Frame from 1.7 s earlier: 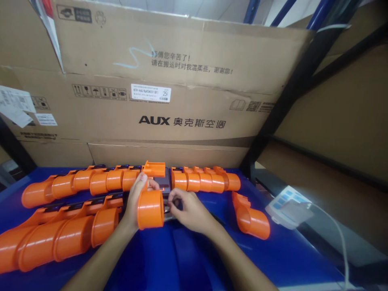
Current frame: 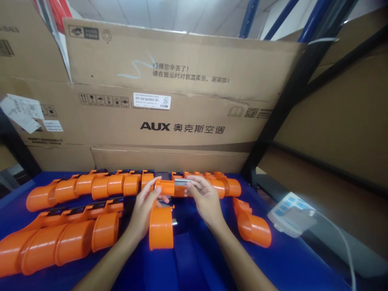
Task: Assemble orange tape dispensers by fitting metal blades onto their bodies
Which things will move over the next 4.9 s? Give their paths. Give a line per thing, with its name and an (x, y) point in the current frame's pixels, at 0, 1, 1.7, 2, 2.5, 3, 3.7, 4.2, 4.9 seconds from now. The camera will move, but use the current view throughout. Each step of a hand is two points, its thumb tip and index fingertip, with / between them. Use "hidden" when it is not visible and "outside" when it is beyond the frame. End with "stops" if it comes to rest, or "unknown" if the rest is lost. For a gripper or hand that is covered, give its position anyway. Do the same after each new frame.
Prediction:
orange tape dispenser body: (161, 217) (167, 219) (161, 215) (158, 216) (157, 215) (158, 216) (161, 218) (168, 226) (173, 228)
silver metal blade: (181, 184) (173, 181) (164, 176) (163, 175) (163, 175) (164, 176) (166, 178) (170, 183) (170, 186)
glossy black blade cover: hidden hidden hidden hidden hidden (199, 205) (187, 191) (175, 188) (172, 190)
left hand: (160, 185)/(160, 177) (163, 188)/(158, 176) (159, 183)/(155, 175) (157, 183)/(154, 174) (157, 183)/(154, 173) (158, 183)/(155, 174) (160, 185)/(158, 177) (166, 191)/(163, 181) (172, 199)/(167, 185)
right hand: (187, 182)/(187, 177) (182, 188)/(177, 181) (205, 221)/(210, 208) (213, 233)/(211, 219) (214, 230)/(207, 219) (198, 211)/(195, 209) (189, 183)/(191, 178) (182, 193)/(180, 186) (180, 195)/(176, 187)

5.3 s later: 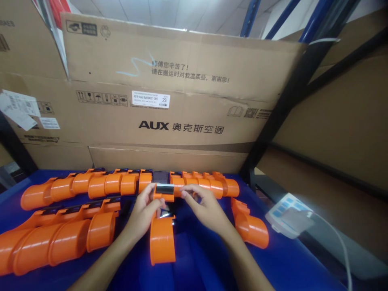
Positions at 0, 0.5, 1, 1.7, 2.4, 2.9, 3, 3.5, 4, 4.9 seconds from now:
orange tape dispenser body: (162, 229) (163, 229) (164, 226) (164, 226) (164, 225) (166, 227) (166, 227) (166, 225) (167, 226) (169, 241)
small blue plastic cap: hidden hidden hidden (185, 189) (183, 189) (181, 187) (179, 188) (176, 191) (175, 192) (179, 195)
left hand: (164, 197)/(162, 188) (165, 196)/(162, 189) (165, 194)/(162, 188) (166, 194)/(162, 188) (166, 194)/(163, 186) (167, 195)/(164, 188) (167, 195)/(164, 188) (165, 193)/(163, 187) (166, 194)/(164, 187) (176, 206)/(172, 184)
right hand: (184, 193)/(180, 192) (193, 226)/(184, 215) (181, 204)/(178, 202) (179, 191)/(177, 184) (182, 189)/(182, 181) (184, 186)/(186, 185) (181, 188)/(185, 187) (175, 197)/(177, 201) (175, 198)/(177, 204) (182, 189)/(175, 184)

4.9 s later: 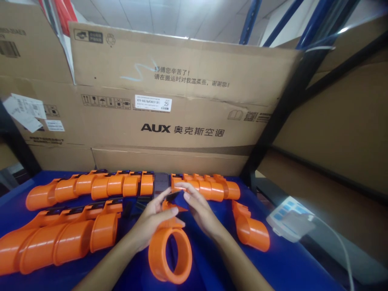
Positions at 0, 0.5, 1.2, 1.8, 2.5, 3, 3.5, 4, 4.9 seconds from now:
orange tape dispenser body: (170, 242) (165, 239) (147, 207) (150, 210) (161, 219) (165, 232) (175, 209) (176, 210) (164, 201)
small blue plastic cap: (180, 196) (173, 201) (134, 175) (139, 176) (155, 182) (164, 191) hidden hidden hidden
long blue plastic guard: hidden hidden hidden hidden (174, 194) (180, 199) (175, 191) (174, 195) (177, 202)
left hand: (177, 207)/(174, 186) (175, 202)/(175, 193) (133, 174)/(147, 180) (139, 177)/(152, 178) (153, 183)/(159, 184) (163, 191)/(169, 188) (166, 194)/(160, 181) (167, 198)/(160, 181) (168, 199)/(159, 184)
right hand: (184, 191)/(177, 185) (176, 195)/(184, 198) (156, 252)/(141, 248) (164, 237)/(157, 240) (184, 195)/(177, 187) (181, 190)/(175, 190) (183, 194)/(182, 185) (179, 198)/(178, 187) (171, 211)/(175, 184)

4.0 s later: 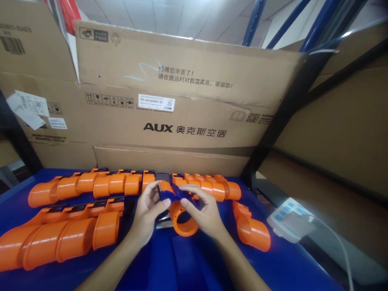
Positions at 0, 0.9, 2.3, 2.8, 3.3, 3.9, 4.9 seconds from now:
orange tape dispenser body: (178, 210) (167, 201) (178, 217) (169, 209) (174, 212) (226, 226) (221, 228)
glossy black blade cover: hidden hidden (161, 187) (153, 180) (161, 179) hidden hidden
long blue plastic guard: (177, 195) (179, 202) (181, 198) (163, 196) hidden hidden hidden
left hand: (170, 198)/(163, 180) (171, 199)/(162, 183) (164, 192)/(167, 190) (154, 183)/(155, 188) (154, 184)/(157, 194) (148, 184)/(160, 191) (153, 186)/(163, 191)
right hand: (182, 198)/(180, 187) (173, 211)/(178, 184) (184, 194)/(181, 209) (173, 247)/(171, 191) (174, 247)/(171, 197) (219, 242)/(214, 204) (197, 201)/(187, 174)

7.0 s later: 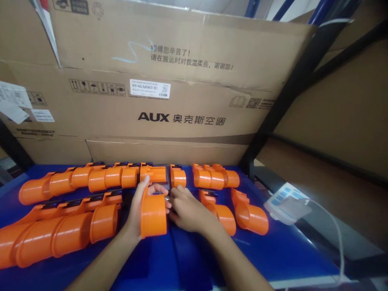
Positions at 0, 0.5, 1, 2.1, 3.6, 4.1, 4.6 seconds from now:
orange tape dispenser body: (153, 205) (147, 200) (152, 203) (156, 213) (161, 214) (145, 200) (144, 200)
silver metal blade: hidden hidden (166, 195) (181, 172) (164, 172) (147, 164) (147, 165)
left hand: (149, 176)/(163, 191) (142, 172)/(154, 186) (148, 174)/(160, 188) (155, 178)/(170, 196) (160, 178)/(163, 192) (141, 171)/(152, 186) (140, 170)/(150, 184)
right hand: (170, 209)/(169, 210) (174, 209)/(170, 208) (175, 203)/(171, 202) (186, 174)/(185, 166) (172, 185)/(173, 167) (171, 192)/(166, 189) (169, 206)/(166, 203)

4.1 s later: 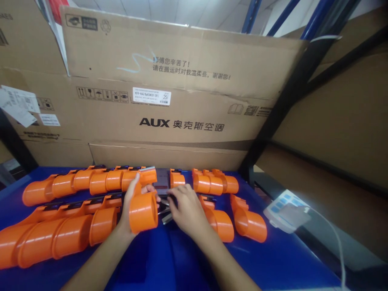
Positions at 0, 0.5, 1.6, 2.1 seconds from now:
orange tape dispenser body: (144, 203) (144, 203) (160, 212) (164, 222)
silver metal blade: (147, 168) (147, 168) (156, 174) (162, 179)
left hand: (141, 175)/(151, 190) (140, 174)/(149, 188) (157, 184)/(153, 180) (168, 191)/(165, 183)
right hand: (170, 196)/(165, 193) (168, 210)/(165, 207) (178, 184)/(174, 175) (173, 189)/(167, 179)

